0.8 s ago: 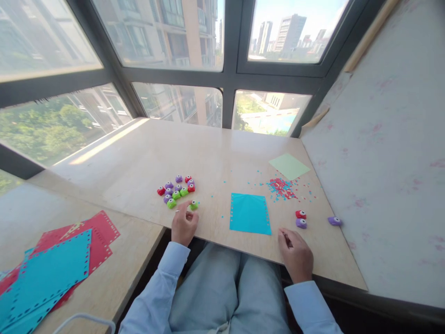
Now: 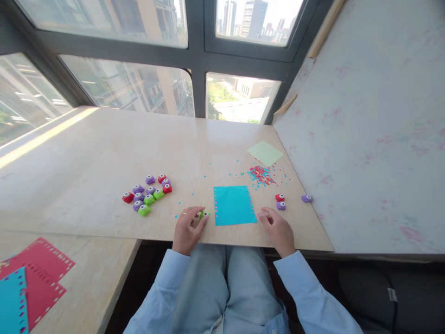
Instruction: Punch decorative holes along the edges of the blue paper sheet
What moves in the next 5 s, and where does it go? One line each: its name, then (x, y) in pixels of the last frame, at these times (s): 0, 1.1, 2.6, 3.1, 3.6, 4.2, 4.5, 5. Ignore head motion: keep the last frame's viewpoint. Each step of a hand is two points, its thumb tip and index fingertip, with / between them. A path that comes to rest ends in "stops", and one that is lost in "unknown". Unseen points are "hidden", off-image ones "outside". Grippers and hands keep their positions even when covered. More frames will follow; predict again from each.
blue paper sheet: (234, 205) (237, 199) (225, 203) stops
right hand: (260, 213)/(261, 210) (247, 203)/(251, 203) (237, 206)/(239, 207) (234, 204)/(238, 203) (235, 204)/(238, 204) (235, 203)/(239, 202) (235, 204)/(239, 198) (234, 214)/(232, 205)

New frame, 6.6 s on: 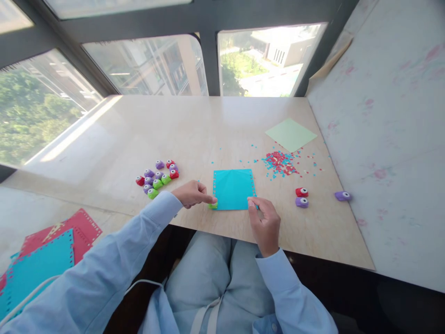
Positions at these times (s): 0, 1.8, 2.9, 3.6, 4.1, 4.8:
green craft punch: (213, 204) hidden (241, 205) (274, 199) (260, 189) (257, 191)
right hand: (252, 203)/(247, 201) (247, 203)/(242, 202) (245, 214)/(245, 201) (272, 201)/(270, 194) (264, 192)/(257, 183) (260, 193)/(254, 185)

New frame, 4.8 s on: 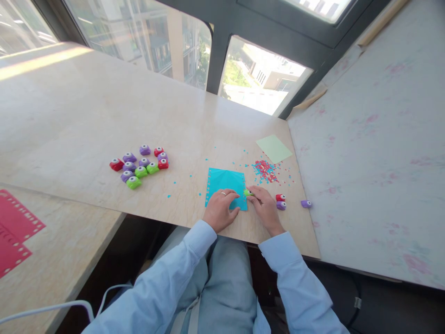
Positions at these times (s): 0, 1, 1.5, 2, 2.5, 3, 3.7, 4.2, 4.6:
green craft punch: (248, 193) (248, 205) (246, 208) (246, 204) (246, 207) (246, 207) (246, 207) (247, 207) (247, 203)
right hand: (250, 195)/(245, 187) (253, 206)/(245, 199) (247, 212)/(246, 205) (247, 208)/(247, 201) (247, 210)/(247, 203) (256, 204)/(259, 203) (248, 206)/(253, 204) (249, 207)/(252, 202) (246, 204)/(246, 197)

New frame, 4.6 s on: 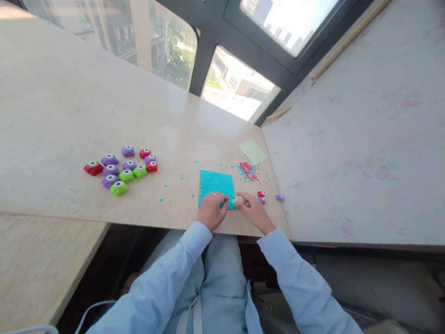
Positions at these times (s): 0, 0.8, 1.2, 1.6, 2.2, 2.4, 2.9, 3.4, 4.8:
green craft punch: (236, 201) (248, 205) (262, 208) stops
green craft punch: (118, 188) (118, 188) (118, 188) (118, 188) (118, 188) (118, 188) (118, 188) (138, 186) (165, 185)
left hand: (225, 202)/(229, 202) (230, 207)/(234, 207) (225, 206)/(229, 205) (225, 209)/(229, 208) (226, 210)/(231, 211) (223, 210)/(230, 211) (121, 203)/(111, 195) (140, 198)/(134, 188) (168, 188)/(165, 177)
right hand: (236, 202)/(235, 196) (253, 205)/(250, 203) (269, 208)/(265, 208) (266, 212)/(266, 209) (264, 212)/(262, 207) (265, 218)/(266, 212) (262, 224)/(261, 220) (264, 223)/(260, 219) (259, 225)/(256, 222)

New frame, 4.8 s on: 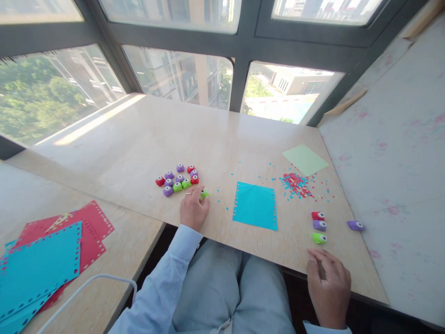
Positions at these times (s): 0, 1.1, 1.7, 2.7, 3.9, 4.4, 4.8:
blue paper sheet: (255, 205) (255, 205) (255, 205) (257, 197) (248, 196) (262, 200) (258, 201)
purple craft punch: (168, 191) (170, 194) (214, 218) (231, 216) stops
left hand: (206, 198)/(205, 188) (173, 197)/(168, 191) (213, 221)/(212, 214) (230, 218)/(233, 211) (231, 217)/(231, 209) stops
right hand: (313, 258)/(308, 252) (313, 258)/(308, 252) (309, 257)/(307, 250) (278, 214)/(279, 209) (263, 203)/(270, 206) (270, 211)/(271, 209) (267, 210)/(267, 209)

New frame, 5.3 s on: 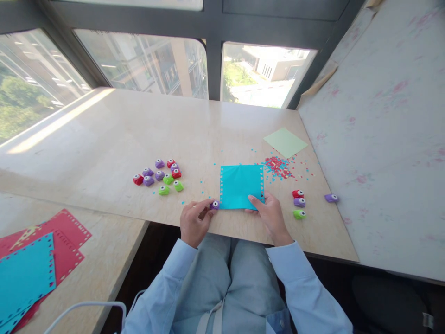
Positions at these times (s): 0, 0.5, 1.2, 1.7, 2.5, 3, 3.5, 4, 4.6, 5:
left hand: (213, 208)/(214, 200) (214, 208)/(214, 201) (216, 209)/(216, 202) (216, 213)/(218, 207) (214, 210)/(215, 202) (215, 212)/(216, 205) (215, 210)/(215, 204) (214, 211)/(210, 202) (221, 206)/(201, 209) (225, 211)/(203, 207)

